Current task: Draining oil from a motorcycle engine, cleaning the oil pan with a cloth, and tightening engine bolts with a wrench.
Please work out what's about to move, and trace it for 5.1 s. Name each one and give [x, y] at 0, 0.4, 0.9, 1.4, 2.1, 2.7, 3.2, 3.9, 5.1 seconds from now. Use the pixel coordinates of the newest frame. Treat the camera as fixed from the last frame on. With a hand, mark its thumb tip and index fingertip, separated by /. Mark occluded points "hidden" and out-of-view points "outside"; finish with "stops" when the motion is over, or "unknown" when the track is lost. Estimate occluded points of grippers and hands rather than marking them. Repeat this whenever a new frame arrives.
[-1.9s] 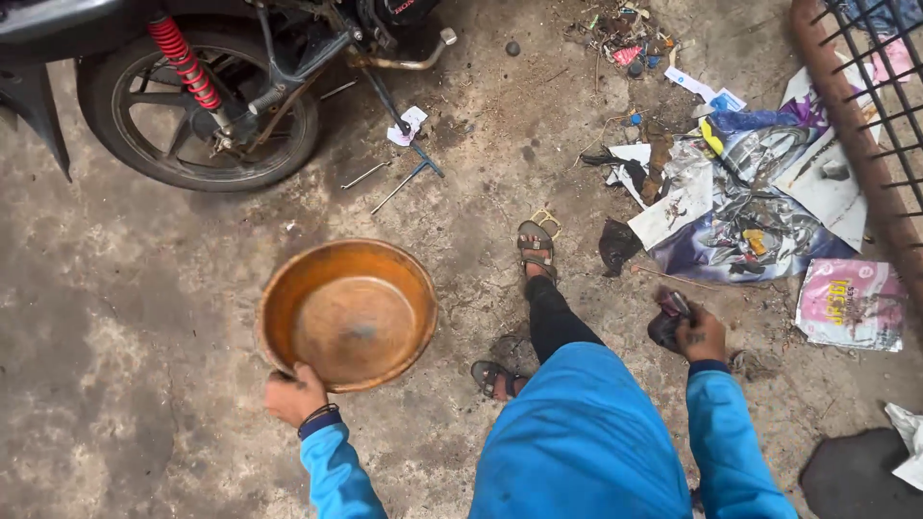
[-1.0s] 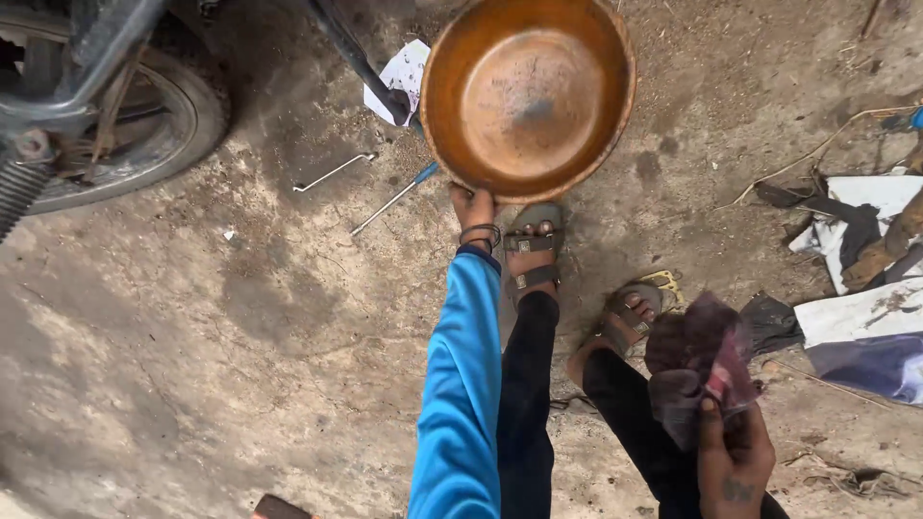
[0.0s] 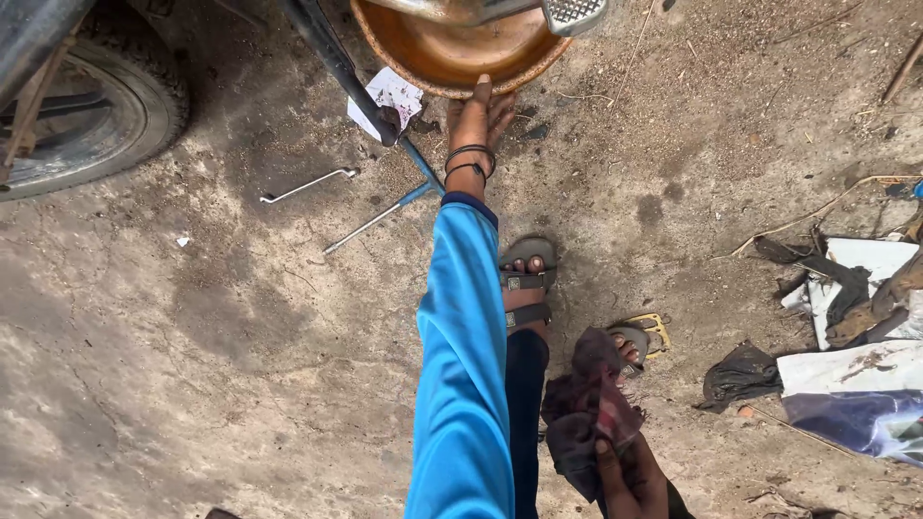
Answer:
orange round oil pan: [461, 29] outside stops
maroon striped cloth: [588, 408] [606, 398] [740, 433] outside [661, 257] stops
silver double-ended ring wrench: [309, 185] [309, 185] [309, 185] [309, 185] [309, 185] [309, 185] [309, 185] [260, 264] [315, 211]
left hand: [478, 62]/[466, 67] [497, 330]/[586, 328] outside outside outside [402, 499]/[379, 475] [313, 213]/[328, 226] [303, 308]/[306, 298] outside
right hand: [600, 446]/[610, 412] [613, 436]/[606, 422] outside unknown

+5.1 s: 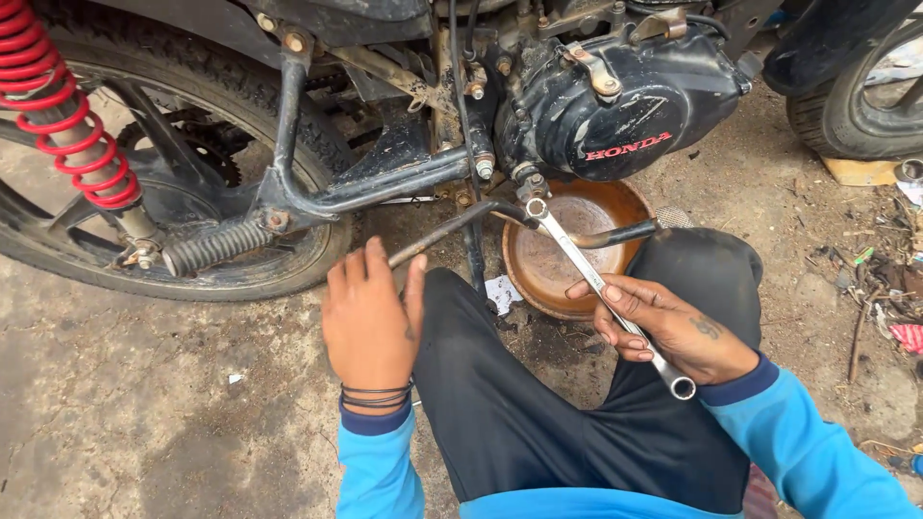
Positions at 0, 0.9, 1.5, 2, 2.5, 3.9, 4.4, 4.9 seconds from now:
silver double-ended ring wrench: [609, 296] [617, 175] [602, 155] [589, 138] [579, 138] hidden [561, 179] [562, 161]
bent metal kick-start lever: [444, 231] [444, 264] [533, 211] [533, 211] [533, 211] [449, 251] [452, 257] [486, 195]
left hand: [422, 262]/[374, 236] [381, 307]/[399, 307] [364, 223]/[362, 207] [513, 203]/[521, 180] [525, 199]/[518, 176] [349, 284]/[380, 318] [346, 284]/[382, 315] [473, 205]/[472, 194]
right hand: [612, 289]/[574, 298] [596, 175]/[572, 171] unknown

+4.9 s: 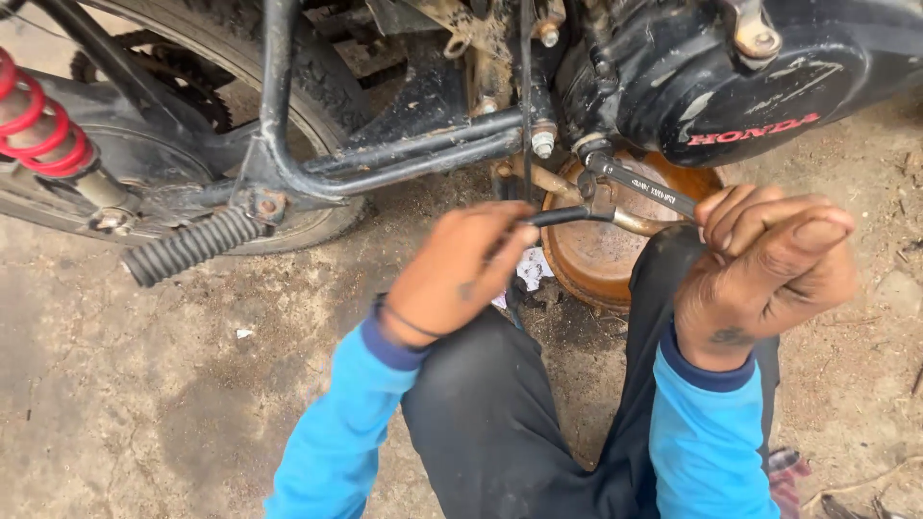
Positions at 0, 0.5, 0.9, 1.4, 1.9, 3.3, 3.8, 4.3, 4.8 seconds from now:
silver double-ended ring wrench: [663, 195] [598, 267] [587, 266] [587, 272] [594, 267] [623, 199] [730, 224] [784, 175] [723, 50]
bent metal kick-start lever: [545, 218] hidden hidden hidden hidden [523, 246] [523, 246] hidden hidden
left hand: [529, 236]/[526, 214] [605, 190]/[604, 189] [592, 190]/[585, 162] [600, 172]/[593, 161] [604, 163]/[592, 165] [662, 293]/[675, 274] [717, 247]/[728, 203] [718, 212]/[747, 151] [697, 119]/[658, 101]
right hand: [825, 225]/[734, 243] [545, 402]/[563, 377] [539, 372]/[551, 361] [544, 367]/[557, 360] [550, 382]/[572, 371] [707, 369]/[699, 347] [853, 345]/[858, 289] outside/[826, 111] outside

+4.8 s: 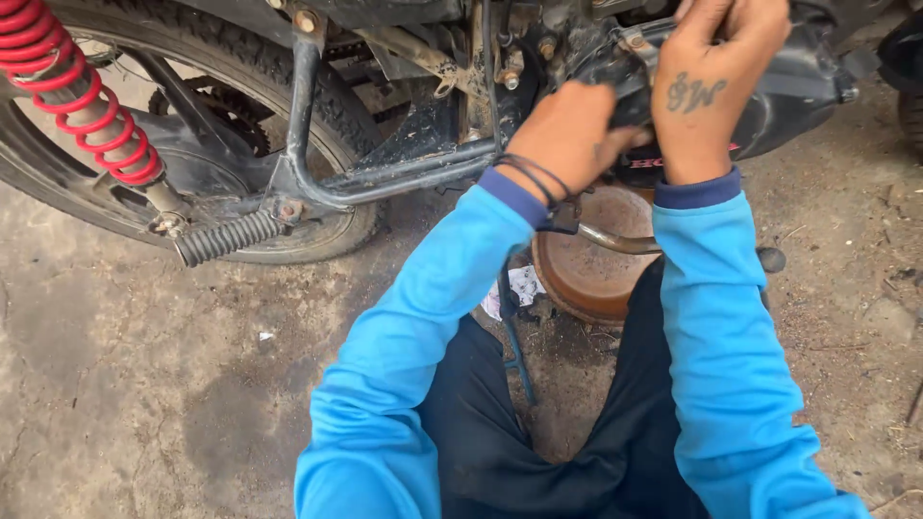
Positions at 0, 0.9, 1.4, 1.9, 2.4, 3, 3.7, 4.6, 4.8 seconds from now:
silver double-ended ring wrench: [635, 79] [535, 276] [529, 284] [528, 272] [523, 263] [543, 260] [592, 225] [635, 178] [598, 135]
left hand: [628, 135]/[599, 122] [552, 192]/[545, 184] [564, 198]/[555, 184] [552, 203]/[543, 191] [552, 201]/[548, 181] [551, 212]/[543, 207] [557, 219]/[562, 176] [577, 207]/[558, 191] [553, 166]/[546, 184]
right hand: outside/[693, 24] [479, 354]/[496, 345] [502, 369]/[509, 345] [515, 371]/[515, 340] [513, 366]/[510, 339] [523, 359]/[550, 342] [579, 255]/[604, 270] [770, 37]/[709, 101] outside/[693, 49]

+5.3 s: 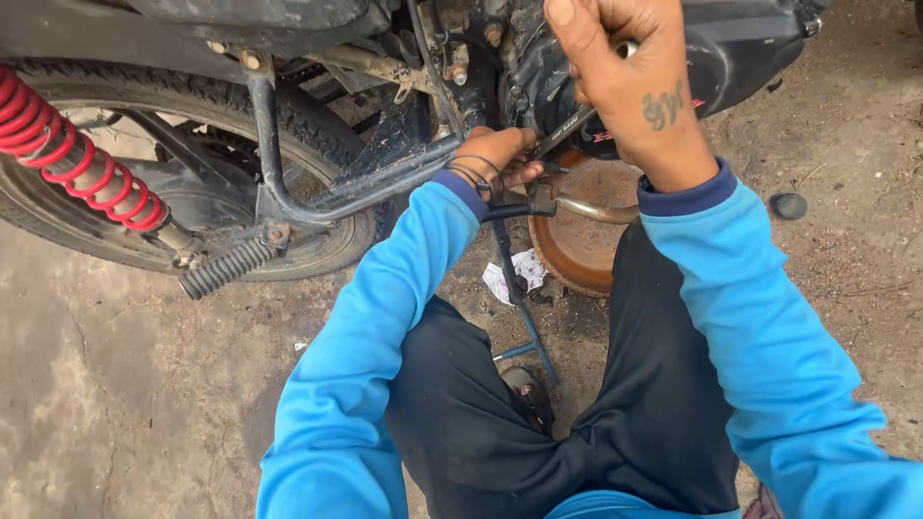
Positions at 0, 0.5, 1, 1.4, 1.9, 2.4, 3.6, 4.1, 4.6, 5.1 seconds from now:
silver double-ended ring wrench: [573, 124] [543, 202] [521, 264] [518, 258] [525, 243] [520, 236] [538, 165] [533, 208] [528, 253] [514, 261]
left hand: [532, 135]/[529, 151] [536, 159]/[528, 169] [529, 180]/[523, 172] [532, 178]/[523, 158] [527, 166]/[520, 153] [528, 170]/[527, 161] [557, 251]/[578, 203] [548, 131]/[540, 113] [526, 177]/[520, 164] [525, 183]/[522, 166]
right hand: [554, 8]/[575, 70] [471, 302]/[523, 285] [469, 352]/[487, 340] [461, 351]/[480, 343] [503, 361]/[506, 341] [505, 361]/[494, 332] [560, 329]/[579, 313] outside/[581, 82] [480, 399]/[529, 371] [460, 357]/[486, 346]

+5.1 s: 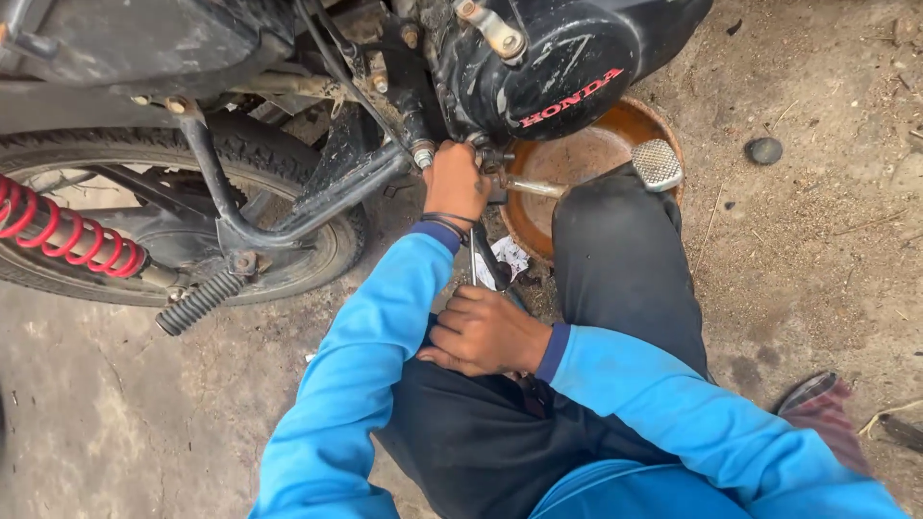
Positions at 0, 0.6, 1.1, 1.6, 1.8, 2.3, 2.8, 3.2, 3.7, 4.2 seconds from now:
silver double-ended ring wrench: [473, 257] [477, 242] [476, 247] [479, 206] [515, 82] [532, 209] [473, 159] [474, 171] [462, 256] [477, 119]
left hand: [480, 177]/[474, 162] [472, 159]/[469, 154] [475, 163]/[466, 148] [475, 144]/[467, 150] [472, 133]/[469, 161] [498, 167]/[497, 198] [480, 177]/[478, 142] [473, 174]/[465, 149] [477, 180]/[466, 166] [452, 148]/[461, 144]
right hand: [424, 356]/[449, 343] [430, 334]/[454, 334] [413, 340]/[443, 335] [445, 240]/[466, 246] [514, 0]/[501, 51] [630, 220]/[599, 239] [429, 367]/[446, 355] [464, 286]/[475, 258] [453, 285]/[444, 288] [505, 114]/[498, 124]

